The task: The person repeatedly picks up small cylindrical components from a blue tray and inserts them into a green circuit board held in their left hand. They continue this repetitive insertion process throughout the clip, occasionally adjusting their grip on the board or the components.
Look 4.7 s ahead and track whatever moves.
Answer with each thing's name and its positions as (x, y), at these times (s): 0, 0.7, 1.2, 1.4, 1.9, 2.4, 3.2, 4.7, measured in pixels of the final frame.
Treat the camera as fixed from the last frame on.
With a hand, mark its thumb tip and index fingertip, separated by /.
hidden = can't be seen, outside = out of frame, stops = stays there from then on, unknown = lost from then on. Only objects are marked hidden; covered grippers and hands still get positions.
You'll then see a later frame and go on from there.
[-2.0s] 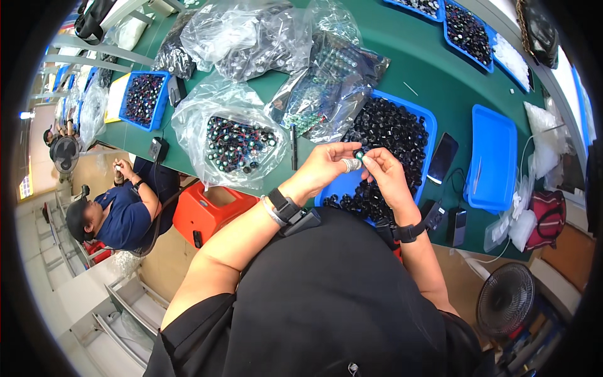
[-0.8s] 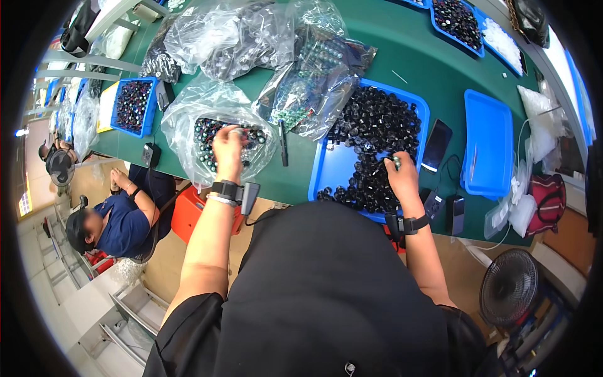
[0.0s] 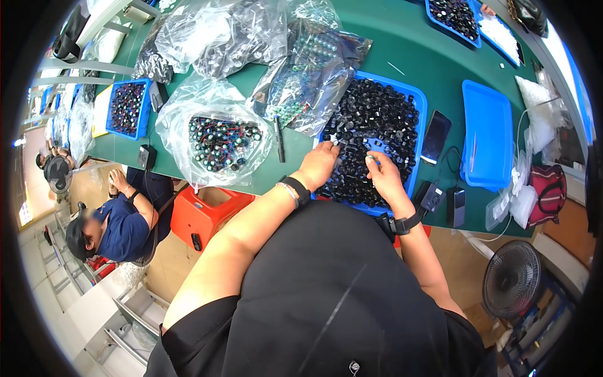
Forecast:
small green wired circuit board: (369, 157) (360, 149) (353, 152) (351, 154) (347, 153) (351, 155) (348, 151) hidden
left hand: (330, 162)/(337, 149) (344, 146)/(346, 142) (346, 162)/(350, 146) (346, 164)/(352, 147) (339, 158)/(344, 143) (342, 165)/(351, 146) (342, 162)/(350, 144) (311, 154)/(318, 142)
right hand: (367, 160)/(368, 154) (363, 154)/(358, 147) (360, 155)/(356, 153) (358, 157)/(356, 154) (354, 155)/(352, 155) (358, 157)/(357, 156) (355, 154)/(356, 155) (365, 160)/(363, 159)

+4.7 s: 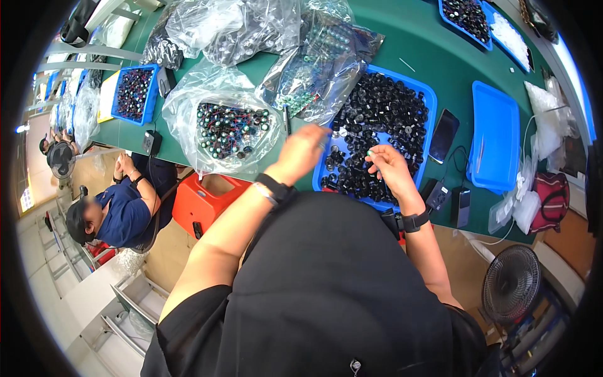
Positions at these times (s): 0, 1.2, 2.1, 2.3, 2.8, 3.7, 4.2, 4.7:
black marker pen: (287, 123) (287, 123) (287, 123) (287, 123) (287, 123) (287, 123) (288, 119) (306, 128)
small green wired circuit board: (369, 153) (361, 142) (355, 147) (355, 149) hidden hidden hidden hidden
left hand: (318, 145)/(326, 133) (349, 146)/(353, 134) (348, 156)/(358, 139) (346, 158)/(360, 141) (350, 150)/(353, 142) (302, 146)/(302, 144) (299, 165)/(301, 157) (301, 148)/(301, 137)
right hand: (373, 154)/(370, 152) (369, 147)/(364, 143) (363, 151)/(363, 148) (362, 151)/(363, 149) (358, 154)/(354, 148) (346, 151)/(350, 145) (286, 130)/(298, 128) (315, 135)/(319, 128)

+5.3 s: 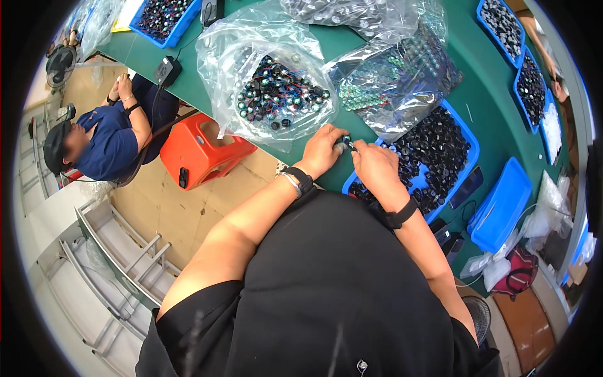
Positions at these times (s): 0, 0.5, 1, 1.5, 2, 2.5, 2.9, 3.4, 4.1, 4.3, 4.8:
black marker pen: (354, 148) (350, 142) (351, 127) (351, 111) stops
black round plastic cap: (346, 139) (344, 139) (345, 136) (346, 133) (360, 149) hidden hidden hidden hidden hidden hidden
small green wired circuit board: (346, 139) (346, 138) (346, 135) (346, 133) (360, 149) hidden hidden hidden hidden hidden hidden
left hand: (340, 148)/(346, 135) (340, 148)/(346, 133) (341, 145)/(346, 135) (343, 146)/(347, 129) (355, 160)/(362, 143) (307, 105)/(288, 86) (374, 168)/(382, 160) (401, 178)/(406, 164) (410, 180)/(414, 161) (407, 173)/(410, 159) (365, 124)/(363, 116)
right hand: (357, 153)/(362, 150) (359, 150)/(360, 149) (348, 146)/(349, 146) (368, 124)/(370, 119) (362, 147)/(359, 147) (427, 156)/(422, 146) (418, 177)/(411, 171) (421, 181)/(416, 173) (416, 177)/(416, 174) (412, 176)/(411, 171) (411, 175)/(407, 170)

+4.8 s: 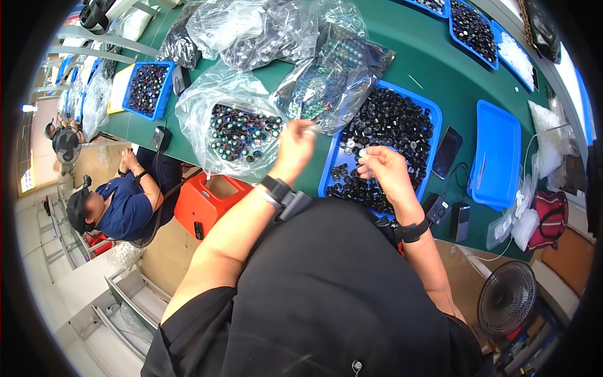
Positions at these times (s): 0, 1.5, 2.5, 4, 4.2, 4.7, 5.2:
small green wired circuit board: hidden hidden hidden (356, 152) (384, 151) (383, 162) (378, 160)
left hand: (312, 130)/(311, 125) (350, 155)/(357, 146) (353, 162)/(358, 147) (318, 129)/(316, 124) (243, 119)/(243, 118) (273, 127)/(263, 116) (335, 172)/(341, 161)
right hand: (366, 156)/(363, 153) (374, 160)/(369, 154) (367, 158)/(367, 155) (361, 156)/(359, 155) (386, 152)/(383, 152) (388, 158)/(385, 157) (381, 163)/(377, 160)

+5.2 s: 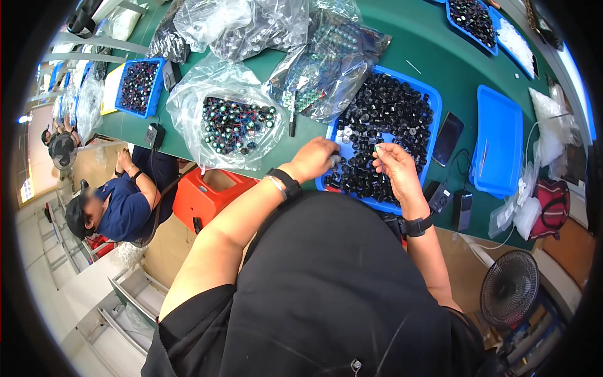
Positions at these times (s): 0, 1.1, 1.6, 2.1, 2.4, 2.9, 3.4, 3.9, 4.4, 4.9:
small green wired circuit board: (377, 148) (358, 138) hidden hidden hidden hidden hidden hidden hidden hidden
small green wired circuit board: hidden hidden hidden (360, 138) (373, 139) (381, 144) (375, 149) (373, 149) (362, 146) (361, 146)
left hand: (333, 161)/(338, 150) (356, 147)/(361, 129) (353, 140)/(354, 132) (305, 112)/(305, 100) (237, 112)/(237, 108) (291, 130)/(288, 117) (336, 156)/(338, 154) (338, 158)/(342, 153) (353, 148)/(357, 130) (353, 154)/(362, 136)
right hand: (379, 150)/(376, 148) (365, 139)/(366, 138) (360, 144)/(358, 141) (365, 140)/(363, 136) (377, 139)/(375, 135) (384, 147)/(382, 143) (379, 150)/(377, 146) (377, 150)/(374, 147) (367, 147)/(364, 142) (367, 145)/(363, 142)

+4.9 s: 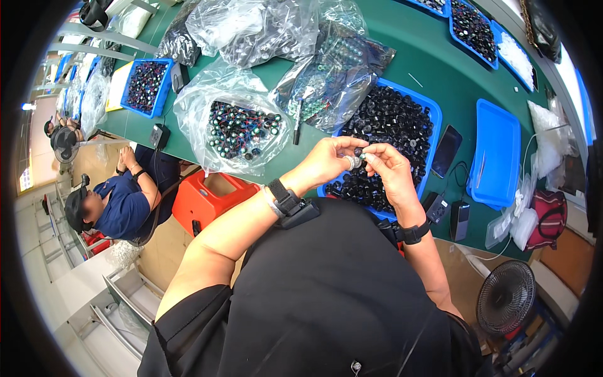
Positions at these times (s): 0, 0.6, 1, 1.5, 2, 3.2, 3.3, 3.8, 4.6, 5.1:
black marker pen: (298, 123) (298, 123) (298, 123) (298, 123) (298, 123) (304, 112) (310, 113) (308, 156) (314, 149) (308, 141)
black round plastic cap: (358, 152) (357, 152) (358, 154) (359, 154) (362, 155) hidden hidden (309, 155) stops
small green wired circuit board: (364, 156) (361, 156) (361, 156) (361, 155) hidden hidden hidden hidden (310, 154) hidden
left hand: (355, 163)/(365, 146) (356, 164)/(363, 146) (356, 164)/(365, 147) (360, 163)/(365, 147) (361, 157)/(362, 145) (310, 165)/(311, 158) (313, 160)/(313, 152) (306, 165)/(307, 150) stops
right hand: (369, 155)/(366, 151) (366, 158)/(363, 154) (367, 156)/(364, 150) (366, 155)/(365, 150) (365, 156)/(365, 149) (306, 126)/(314, 117) (316, 125)/(318, 119) (322, 163)/(323, 155) (323, 155)/(329, 150) (315, 153)/(320, 149)

